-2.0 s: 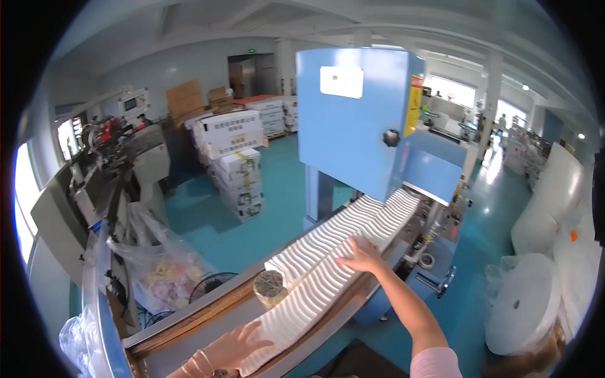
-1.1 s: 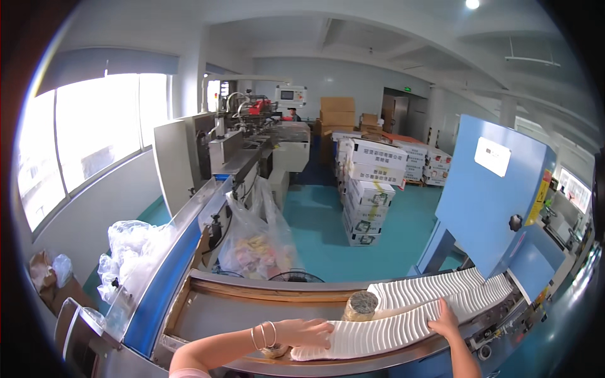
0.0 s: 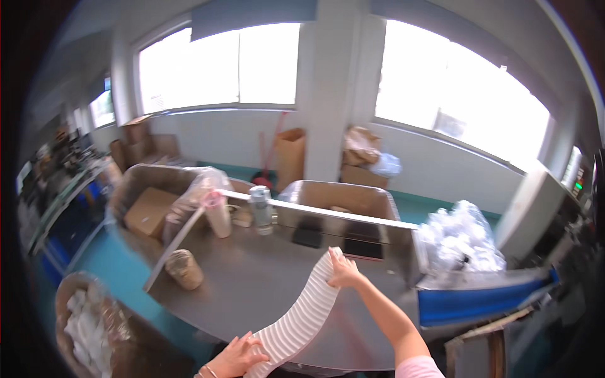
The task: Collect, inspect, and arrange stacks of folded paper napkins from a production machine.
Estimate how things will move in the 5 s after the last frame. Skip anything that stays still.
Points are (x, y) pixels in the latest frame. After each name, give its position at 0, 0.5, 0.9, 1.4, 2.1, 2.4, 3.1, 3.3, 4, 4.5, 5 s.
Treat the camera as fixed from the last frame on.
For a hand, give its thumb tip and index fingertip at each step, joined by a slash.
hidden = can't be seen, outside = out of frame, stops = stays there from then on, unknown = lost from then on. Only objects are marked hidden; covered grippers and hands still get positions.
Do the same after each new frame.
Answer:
long row of folded white napkins: (302, 319) (279, 309) (266, 302) (293, 310) (334, 317) (334, 319) (336, 317) (332, 321) (341, 318) (337, 322) (342, 320)
small white napkin stack: hidden hidden hidden hidden hidden (425, 305) (472, 270) stops
small white napkin stack: hidden hidden hidden hidden hidden hidden (436, 285) (447, 283) (498, 251) stops
small white napkin stack: hidden hidden hidden hidden hidden hidden hidden hidden hidden (436, 291) (506, 256)
left hand: (258, 361)/(270, 360) (358, 355)/(358, 324) (367, 327)/(368, 302) (208, 260)/(195, 241) (259, 307)/(241, 278) (257, 306)/(240, 277) (269, 306)/(251, 277) (273, 307)/(256, 277) (286, 307)/(269, 278) unknown
right hand: (334, 284)/(335, 247) (248, 277)/(215, 264) (373, 317)/(370, 318) (366, 335)/(381, 324) (402, 330)/(395, 331) (409, 327)/(401, 327) (410, 323)/(408, 319) (438, 316)/(432, 316) (415, 318)/(412, 318) stops

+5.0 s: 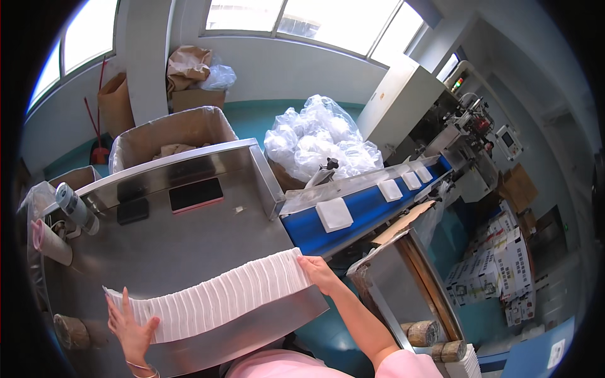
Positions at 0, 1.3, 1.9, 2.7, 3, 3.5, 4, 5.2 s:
small white napkin stack: hidden (310, 251) (396, 189) (396, 189) (396, 189) (396, 189) (396, 189) hidden
small white napkin stack: hidden hidden (309, 246) (373, 202) (373, 202) (373, 202) (373, 202) hidden
small white napkin stack: hidden hidden hidden hidden (288, 261) (418, 181) stops
left hand: (160, 319)/(125, 291) (164, 323)/(128, 292) (173, 330)/(135, 295) (191, 350)/(156, 304) (184, 344)/(152, 297) (180, 334)/(153, 288) (183, 332)/(157, 286) (198, 333)/(175, 288)
right hand: (296, 263)/(292, 260) (322, 245)/(311, 244) (321, 243)/(312, 240) (290, 262)/(286, 254) (294, 261)/(290, 254) (289, 260)/(284, 259) (286, 266)/(281, 264) (285, 267)/(281, 262)

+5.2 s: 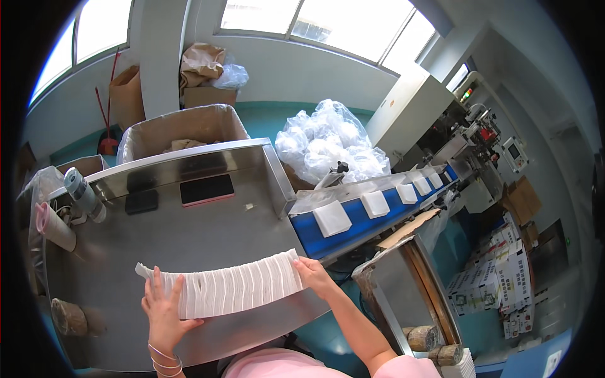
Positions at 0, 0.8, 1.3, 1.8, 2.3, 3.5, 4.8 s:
long row of folded white napkins: (225, 290) (234, 290) (231, 290) (235, 291) (236, 291) (241, 291) (238, 285)
small white napkin stack: hidden (308, 236) (341, 215) (341, 215) (341, 215) (341, 215) hidden
small white napkin stack: hidden hidden (304, 252) (324, 221) (324, 221) (324, 221) hidden
small white napkin stack: hidden hidden hidden (297, 263) (330, 220) stops
left hand: (201, 326)/(181, 279) (210, 326)/(191, 281) (215, 325)/(198, 282) (221, 325)/(204, 283) (225, 325)/(207, 284) (233, 326)/(218, 283) (268, 309)/(279, 274)
right hand: (293, 265)/(288, 260) (314, 251)/(305, 248) (315, 251)/(307, 248) (299, 263)/(294, 257) (295, 263)/(288, 261) (293, 265)/(286, 261) (295, 265)/(294, 256)

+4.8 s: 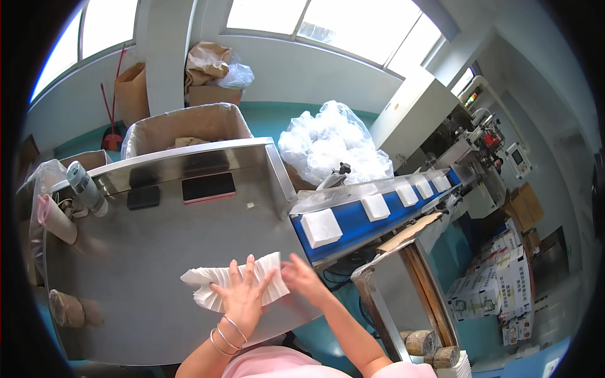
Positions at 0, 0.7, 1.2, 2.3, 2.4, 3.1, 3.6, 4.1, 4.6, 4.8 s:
long row of folded white napkins: (236, 283) (245, 282) (246, 282) (252, 283) (258, 281) (259, 282) (264, 281) stops
small white napkin stack: hidden hidden (307, 250) (379, 206) (379, 206) (379, 206) (379, 206) hidden hidden hidden
small white napkin stack: hidden hidden hidden (315, 244) (413, 208) stops
small white napkin stack: hidden hidden hidden hidden hidden hidden hidden (308, 258) (330, 237) (330, 237)
left hand: (266, 308)/(278, 273) (272, 305)/(281, 266) (274, 306)/(288, 271) (282, 305)/(289, 271) (282, 305)/(288, 269) (287, 305)/(290, 270) (287, 304)/(291, 270) (287, 304)/(290, 272) (289, 304)/(293, 274) (284, 305)/(284, 278)
right hand: (295, 265)/(294, 256) (301, 263)/(298, 256) (314, 256)/(310, 251) (315, 255)/(312, 249) (297, 268)/(296, 259) (292, 276)/(288, 269) (302, 265)/(297, 258) (316, 256)/(310, 252) (289, 275)/(284, 268) (295, 277)/(291, 270)

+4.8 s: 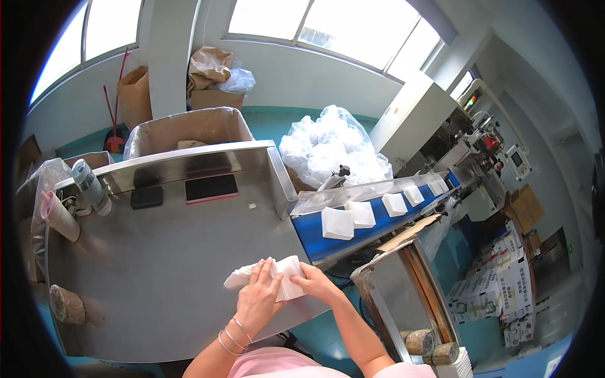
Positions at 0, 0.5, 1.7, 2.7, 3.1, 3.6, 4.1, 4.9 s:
small white napkin stack: (291, 276) (414, 195) (414, 195) (414, 195) (414, 195) hidden hidden hidden
small white napkin stack: hidden hidden hidden (286, 275) (286, 283) (329, 221) (382, 225) hidden
left hand: (285, 302)/(285, 276) (266, 304)/(233, 264) (292, 313)/(283, 276) (293, 306)/(276, 270) (277, 289)/(270, 263) (269, 292)/(268, 277) (301, 310)/(304, 300) (417, 360)/(434, 347)
right hand: (295, 276)/(291, 269) (276, 281)/(272, 276) (288, 278)/(287, 270) (290, 293)/(291, 273) (291, 288)/(291, 268) (324, 241)/(322, 238) (408, 350)/(409, 345) outside

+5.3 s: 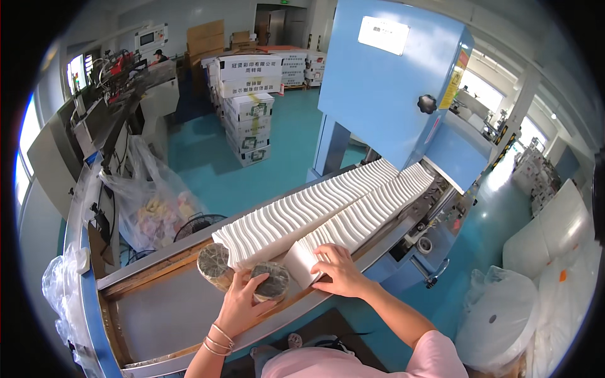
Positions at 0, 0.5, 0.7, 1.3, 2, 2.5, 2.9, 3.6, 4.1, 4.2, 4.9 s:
thick row of folded white napkins: (293, 215) (293, 215) (293, 215) (293, 217) (281, 228) (247, 236) (239, 243) outside hidden hidden hidden
tape-wrapped cylindrical weight: (268, 283) (292, 271) (304, 264) stops
tape-wrapped cylindrical weight: (216, 266) (216, 266) (216, 266) (224, 268) (228, 308) stops
left hand: (275, 305)/(268, 279) (299, 293)/(293, 268) (300, 286)/(292, 262) (234, 258)/(221, 247) (209, 253)/(197, 241) (188, 262)/(181, 251) (200, 263)/(184, 247) unknown
right hand: (321, 282)/(317, 272) (322, 281)/(322, 273) (324, 248)/(322, 241) (364, 175)/(365, 175) (341, 181)/(343, 170) (294, 212)/(304, 183) (292, 213)/(295, 192) (132, 347)/(112, 321) unknown

